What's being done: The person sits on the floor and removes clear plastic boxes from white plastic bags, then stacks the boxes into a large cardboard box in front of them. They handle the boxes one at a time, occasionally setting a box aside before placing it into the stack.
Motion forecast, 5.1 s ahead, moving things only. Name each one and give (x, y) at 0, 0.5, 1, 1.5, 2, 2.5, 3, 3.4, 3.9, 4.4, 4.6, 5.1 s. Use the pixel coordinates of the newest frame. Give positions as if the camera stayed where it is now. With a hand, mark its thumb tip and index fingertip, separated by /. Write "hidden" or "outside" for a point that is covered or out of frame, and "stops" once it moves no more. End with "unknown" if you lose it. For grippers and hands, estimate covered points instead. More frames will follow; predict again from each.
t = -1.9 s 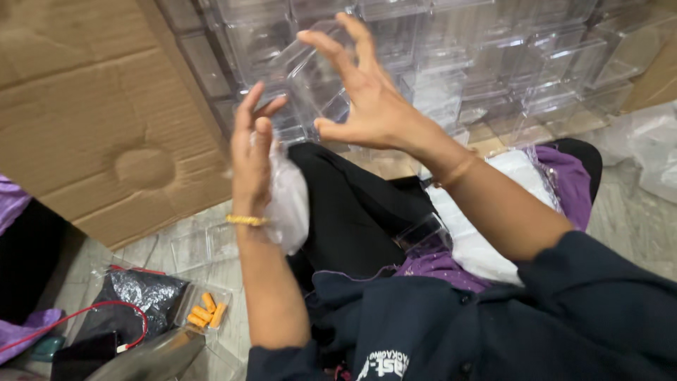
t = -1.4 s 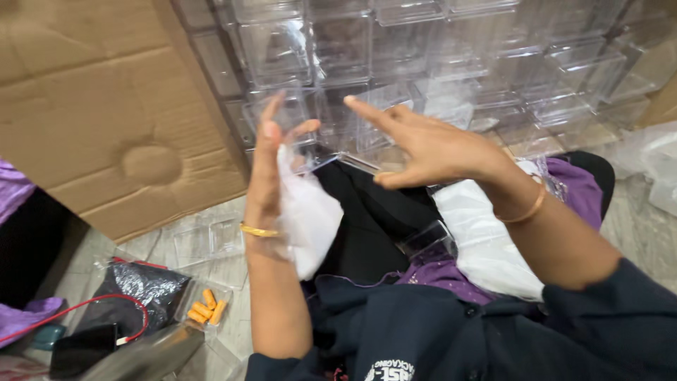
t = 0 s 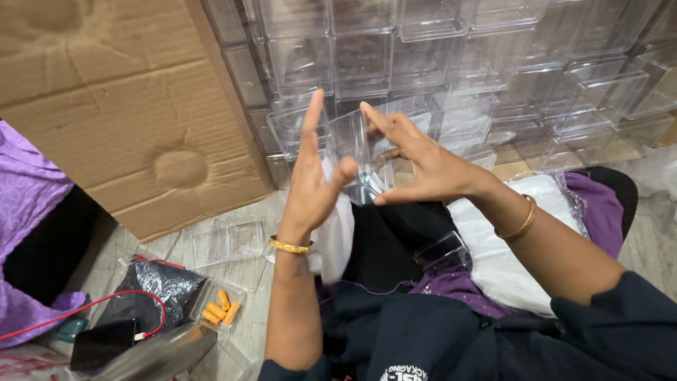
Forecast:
clear plastic box: (354, 157) (375, 181) (372, 177) (401, 138) (409, 77) (409, 77) (409, 77) (409, 77) (409, 77) (409, 77) (409, 77) hidden
bunch of white plastic bags: (334, 238) (343, 236) (346, 232) (342, 214) (324, 200) (334, 212) (371, 234) (386, 232) (308, 185) (338, 225) (337, 232) (355, 264)
thin translucent plastic bag: hidden hidden hidden hidden hidden hidden (388, 208) (366, 204) (386, 112) (364, 158) (359, 165) (386, 208)
left hand: (357, 165)/(335, 103) (373, 179)/(375, 134) (376, 163)/(380, 131) (362, 139)/(354, 103) (339, 105)/(347, 95) (356, 110)/(359, 101) (376, 140)/(368, 134) (379, 137)/(382, 149) (366, 69)/(352, 61) (350, 118)/(351, 114) (348, 129)/(350, 123) (379, 177)/(376, 171)
right hand: (379, 202)/(364, 108) (392, 192)/(370, 135) (385, 190)/(379, 128) (415, 143)/(414, 89) (379, 172)/(406, 95) (383, 182)/(387, 138) (410, 151)/(406, 145) (422, 137)/(414, 136) (455, 56)/(449, 53) (413, 105)/(411, 98) (406, 112)/(397, 108) (440, 159)/(430, 152)

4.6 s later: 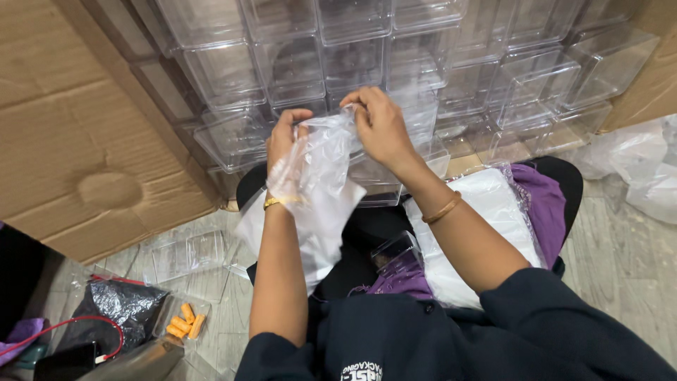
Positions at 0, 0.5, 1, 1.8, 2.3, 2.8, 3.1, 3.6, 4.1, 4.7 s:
bunch of white plastic bags: (301, 233) (315, 267) (331, 220) (375, 242) (375, 209) (366, 204) (366, 206) (373, 217) (362, 226) (385, 222)
thin translucent plastic bag: (317, 164) (343, 208) (402, 157) (433, 169) (547, 170) hidden hidden hidden hidden hidden
thin translucent plastic bag: hidden hidden hidden hidden hidden hidden hidden (434, 206) (402, 183) (415, 145)
left hand: (304, 127)/(306, 121) (334, 177)/(332, 171) (381, 124)/(379, 106) (405, 152)/(404, 139) (450, 134)/(439, 121) (426, 119)/(426, 123) (406, 112)/(407, 119) (418, 132)/(415, 124) (375, 170)/(376, 159) (390, 136)/(390, 117)
right hand: (359, 108)/(350, 104) (395, 154)/(383, 148) (457, 111)/(449, 102) (462, 136)/(452, 135) (601, 171)/(580, 160) (647, 147)/(646, 138) (421, 183)/(426, 162) (436, 167)/(434, 158) (486, 168)/(466, 166) (476, 126)/(472, 110)

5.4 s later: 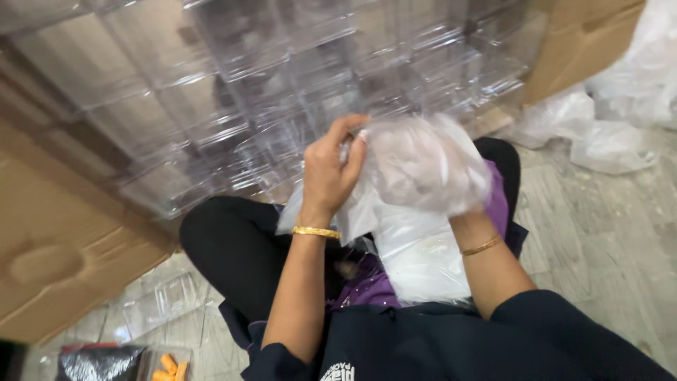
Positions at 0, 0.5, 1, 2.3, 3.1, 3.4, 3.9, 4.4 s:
bunch of white plastic bags: (344, 210) (355, 202) (368, 201) (369, 224) (381, 211) (396, 176) (347, 185) (347, 191)
thin translucent plastic bag: (425, 164) (585, 115) (602, 122) hidden hidden hidden hidden hidden
thin translucent plastic bag: hidden hidden hidden (375, 192) (450, 179) (539, 133) (614, 115) hidden
left hand: (360, 141)/(360, 123) (347, 121)/(348, 119) (345, 121)/(358, 128) (339, 176)/(341, 162) (424, 126)/(426, 123) (408, 88)/(403, 80) (390, 96)/(391, 100) (369, 96)/(372, 100)
right hand: (424, 144)/(399, 146) (615, 124)/(612, 122) (394, 185)/(396, 150) (396, 153)/(381, 135) (502, 144)/(454, 155) (573, 121)/(551, 105) (618, 89)/(614, 70) (427, 149)/(425, 138)

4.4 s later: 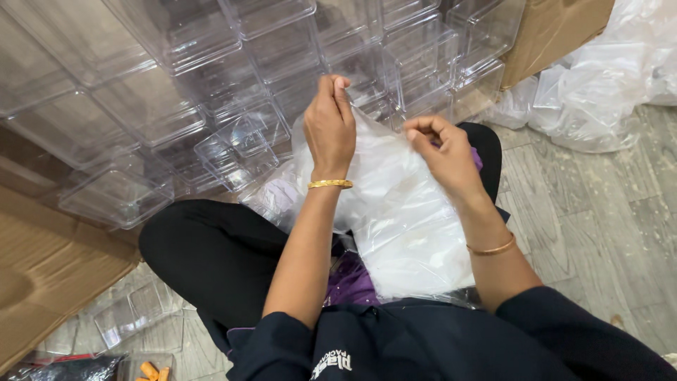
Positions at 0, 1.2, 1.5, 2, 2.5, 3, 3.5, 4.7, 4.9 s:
bunch of white plastic bags: (323, 185) (343, 160) (360, 168) (351, 156) (357, 159) (352, 160) (351, 160) (364, 179) (365, 177)
thin translucent plastic bag: (386, 169) (395, 102) (400, 88) (454, 151) (661, 36) hidden hidden hidden hidden
thin translucent plastic bag: hidden hidden hidden hidden hidden hidden (393, 168) (413, 133) (413, 126)
left hand: (340, 81)/(344, 85) (393, 71)/(383, 44) (389, 111)/(384, 88) (429, 82)/(427, 74) (400, 87)/(400, 81) (394, 72)/(399, 69) (370, 77)/(372, 74) (391, 127)/(383, 105) (390, 116)/(388, 98)
right hand: (405, 136)/(403, 123) (469, 53)/(457, 28) (473, 82)/(469, 75) (490, 119)/(442, 119) outside (426, 143)/(443, 94) (406, 140)/(407, 132) (460, 125)/(451, 98) (456, 109)/(457, 93)

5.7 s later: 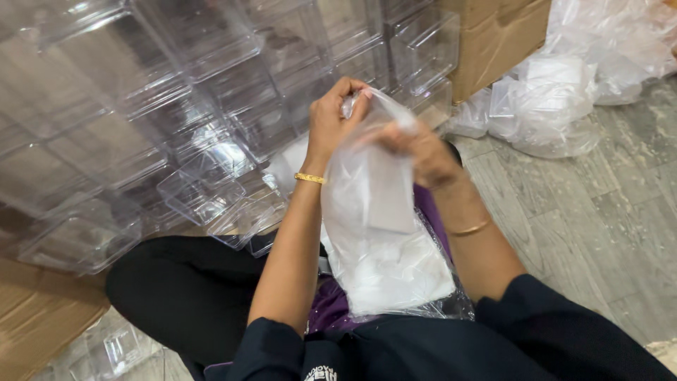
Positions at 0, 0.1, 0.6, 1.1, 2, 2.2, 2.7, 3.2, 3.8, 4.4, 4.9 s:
bunch of white plastic bags: (338, 180) (339, 173) (324, 152) (330, 176) (336, 158) (323, 133) (338, 143) (343, 142) (340, 157) (328, 165) (332, 173)
thin translucent plastic bag: (376, 164) (438, 122) (576, 60) hidden hidden hidden hidden hidden hidden hidden hidden
thin translucent plastic bag: hidden hidden hidden (330, 153) (434, 55) (427, 16) (446, 57) (441, 141) (578, 41) hidden hidden
left hand: (366, 92)/(361, 91) (364, 98)/(364, 93) (393, 109)/(388, 93) (360, 117)/(362, 94) (383, 83)/(387, 83) (397, 54)/(390, 38) (402, 70)/(406, 67) (428, 73)/(426, 73) (377, 75)/(383, 73) (365, 85)/(372, 86) (391, 118)/(393, 116)
right hand: (404, 149)/(375, 127) (495, 92)/(457, 86) (545, 56)/(544, 46) (412, 128)/(406, 126) (514, 47)/(494, 67) outside/(481, 3) (479, 62)/(474, 55) (478, 94)/(433, 107) (594, 16)/outside (413, 144)/(417, 124) (421, 131)/(417, 124)

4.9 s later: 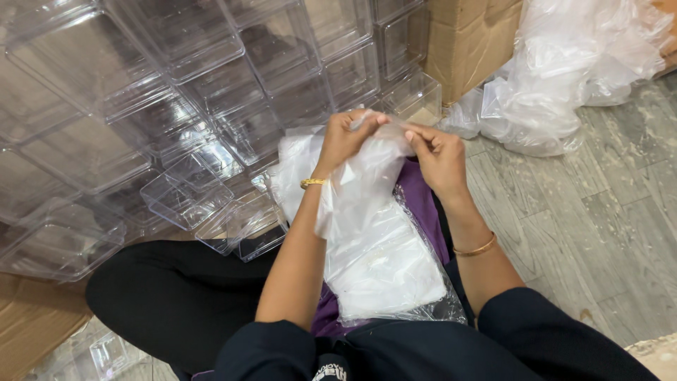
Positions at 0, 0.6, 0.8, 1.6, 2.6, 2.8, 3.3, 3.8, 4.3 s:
thin translucent plastic bag: (368, 169) (414, 98) (423, 92) (464, 188) (534, 98) hidden hidden hidden hidden
heap of crumpled plastic bags: (566, 69) (566, 69) (566, 69) (566, 69) (578, 47) (579, 34) (595, 31) (596, 36) (596, 36)
left hand: (382, 120)/(384, 117) (389, 112)/(380, 94) (393, 112)/(392, 100) (432, 129)/(430, 127) (396, 158)/(399, 146) (396, 160)/(398, 151) (397, 159)/(398, 150) stops
right hand: (412, 133)/(408, 125) (452, 91)/(445, 77) (464, 100)/(459, 91) (486, 148)/(458, 147) (494, 91)/(541, 86) (502, 59)/(534, 53) (514, 68)/(530, 56) (531, 63)/(593, 36) (407, 154)/(432, 125)

